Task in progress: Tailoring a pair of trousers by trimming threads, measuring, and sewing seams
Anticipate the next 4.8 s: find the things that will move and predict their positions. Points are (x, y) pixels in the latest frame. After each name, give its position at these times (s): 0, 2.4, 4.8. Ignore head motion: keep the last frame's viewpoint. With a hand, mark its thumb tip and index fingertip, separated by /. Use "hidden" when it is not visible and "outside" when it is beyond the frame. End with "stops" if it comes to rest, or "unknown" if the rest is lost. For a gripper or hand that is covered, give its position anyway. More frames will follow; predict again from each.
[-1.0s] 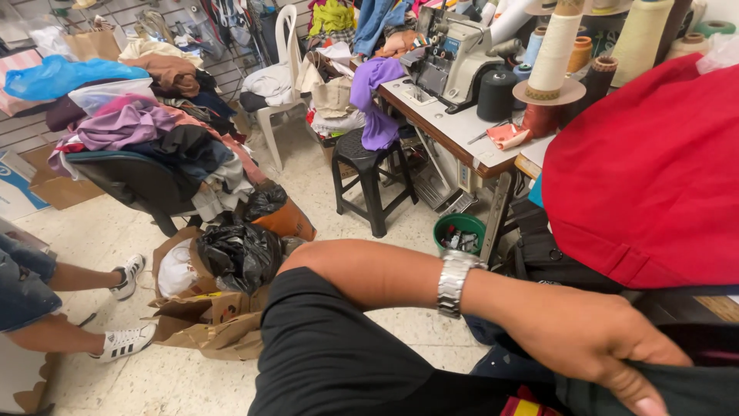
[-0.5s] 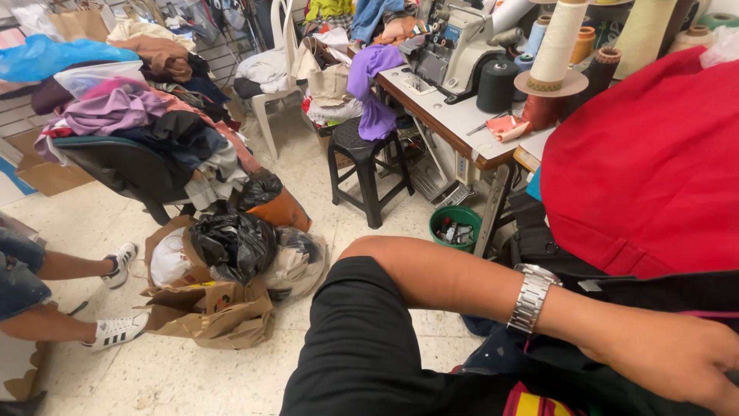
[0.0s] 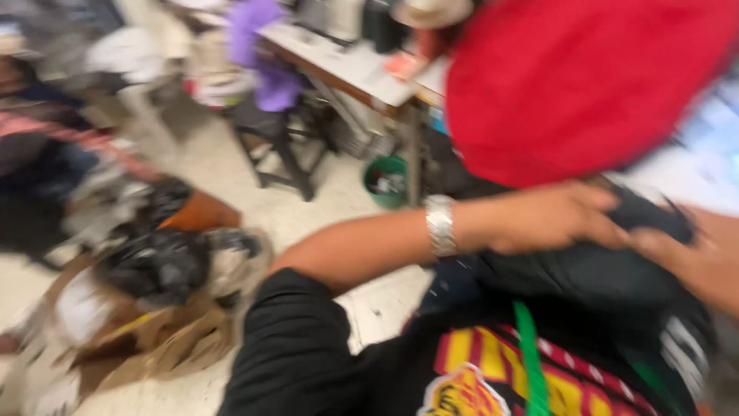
dark grey-green trousers: (595, 268) (690, 46) (703, 159)
left hand: (626, 241)/(621, 242) outside outside

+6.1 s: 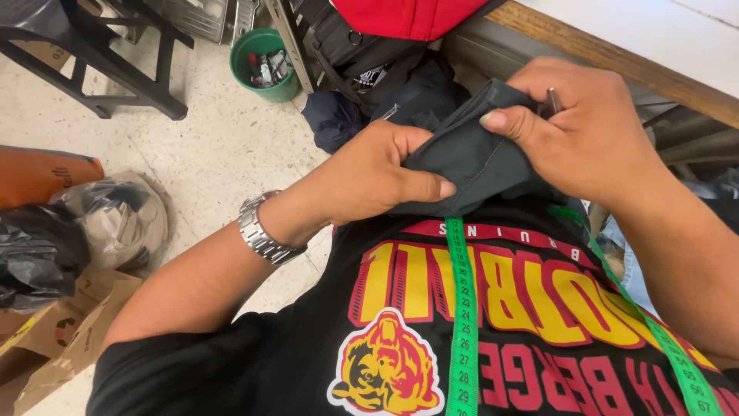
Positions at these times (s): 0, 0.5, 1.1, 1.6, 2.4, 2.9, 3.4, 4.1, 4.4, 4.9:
dark grey-green trousers: (468, 156) (464, 167) (470, 176) (452, 146) (488, 93) (473, 86) (435, 94) (433, 90) (435, 93) (431, 97)
blue-handled scissors: (555, 104) (563, 137) (572, 75) (624, 17) outside hidden hidden hidden hidden hidden
small metal blade: hidden hidden hidden hidden hidden hidden hidden (496, 149) (495, 154) (490, 164)
left hand: (452, 188)/(443, 181) (468, 228)/(444, 224) (454, 249)/(433, 238) (454, 142)/(469, 123) (512, 55)/(509, 53) (496, 43)/(493, 50) (460, 75)/(463, 89) (465, 119)/(471, 116) (467, 124)/(474, 120) (473, 138)/(476, 133)
right hand: (486, 111)/(503, 109) (483, 139)/(516, 127) (480, 140)/(491, 134) (574, 30)/(534, 15) (666, 12)/(689, 24) unknown

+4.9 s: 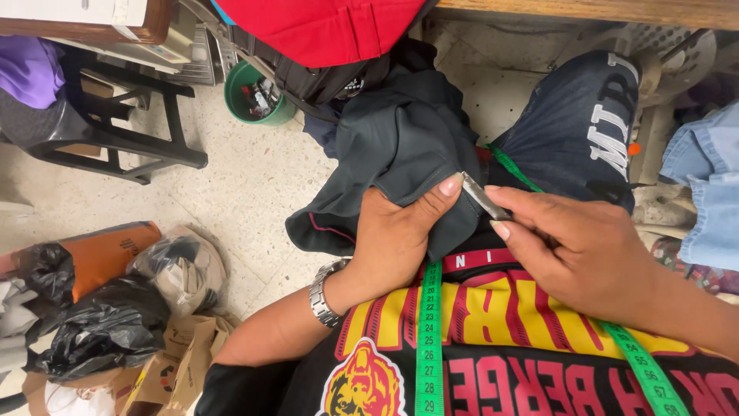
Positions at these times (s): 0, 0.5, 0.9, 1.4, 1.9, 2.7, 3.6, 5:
dark grey-green trousers: (398, 150) (399, 155) (397, 163) (406, 172) (419, 178) (413, 186) (405, 187) (406, 192)
small metal blade: (485, 199) (481, 209) (483, 230) (501, 241) (520, 246) (515, 261) (513, 271) (515, 279)
left hand: (454, 184)/(459, 172) (460, 190)/(460, 196) (463, 207)/(459, 203) (487, 238)/(476, 250) (503, 233)/(460, 260) (501, 241)/(445, 266) (495, 238)/(442, 265) (495, 237)/(441, 263)
right hand: (502, 231)/(493, 192) (499, 241)/(493, 203) (511, 261)/(496, 223) (551, 266)/(505, 236) (553, 257)/(508, 228) (545, 281)/(508, 247) (541, 290)/(504, 256) (544, 301)/(508, 262)

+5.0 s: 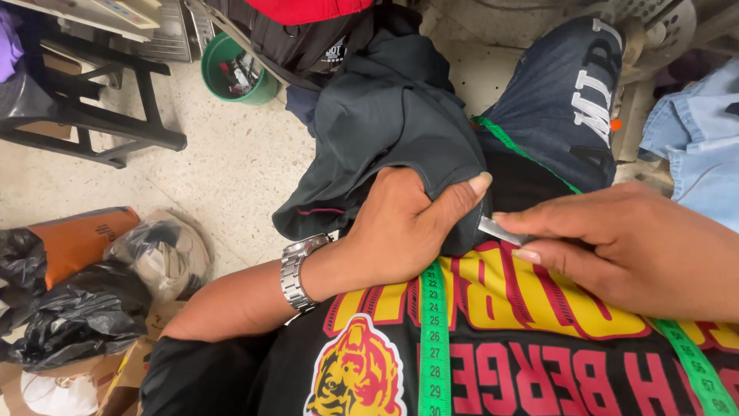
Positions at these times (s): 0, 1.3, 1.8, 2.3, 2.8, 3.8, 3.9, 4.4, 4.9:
small metal blade: (502, 232) hidden (496, 214) (597, 219) (559, 208) (488, 158) (487, 160) (477, 186) (485, 198)
left hand: (482, 178)/(427, 208) (457, 152)/(410, 193) (434, 176)/(454, 143) (430, 123)/(444, 148) (440, 151)/(444, 174) (432, 181)/(444, 168) (437, 183)/(450, 173) (452, 185)/(420, 199) (472, 182)/(413, 204)
right hand: (531, 252)/(496, 217) (538, 195)/(505, 183) (508, 167)/(466, 188) (530, 230)/(530, 220) (503, 214)/(496, 193) (516, 173)/(500, 145) (516, 175)/(497, 147) (503, 192)/(470, 172) (509, 205)/(487, 191)

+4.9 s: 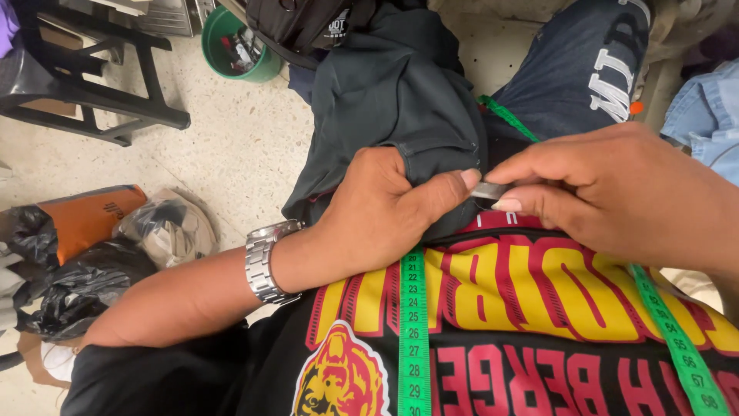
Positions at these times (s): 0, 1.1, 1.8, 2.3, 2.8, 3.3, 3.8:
small metal blade: (490, 191) (490, 216) (488, 221) (487, 222) (485, 214) stops
left hand: (474, 177)/(410, 199) (471, 184)/(430, 214) (472, 184)/(434, 214) (474, 182)/(430, 212) (471, 177)/(428, 207) (469, 172)/(425, 202) (467, 172)/(414, 202)
right hand: (514, 198)/(492, 183) (511, 230)/(492, 209) (507, 235)/(486, 214) (505, 235)/(487, 212) (498, 230)/(481, 209) (497, 222)/(482, 211) (493, 229)/(478, 211)

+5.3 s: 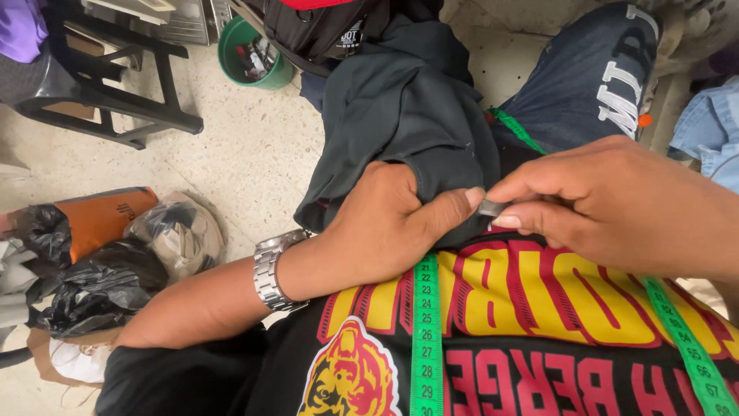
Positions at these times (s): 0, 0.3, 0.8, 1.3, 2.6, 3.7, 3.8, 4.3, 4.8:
dark grey-green trousers: (402, 125) (400, 131) (399, 133) (400, 134) (390, 125) (396, 125) (399, 124) (394, 127) (384, 120)
small metal blade: (492, 209) (492, 229) (489, 235) (489, 235) hidden (470, 181) (474, 177) (500, 159) (532, 147)
left hand: (476, 193)/(415, 214) (479, 203)/(431, 225) (479, 205)/(426, 227) (475, 202)/(425, 227) (405, 132)/(435, 158) (405, 150)/(445, 167) (407, 152)/(446, 172) (410, 146)/(442, 173) (409, 179)/(428, 169)
right hand: (511, 215)/(488, 204) (515, 232)/(485, 229) (507, 247)/(485, 236) (502, 251)/(481, 234) (508, 196)/(487, 193) (520, 158)/(518, 182) (536, 124)/(522, 132) (520, 168)/(520, 152) (492, 152)/(484, 138)

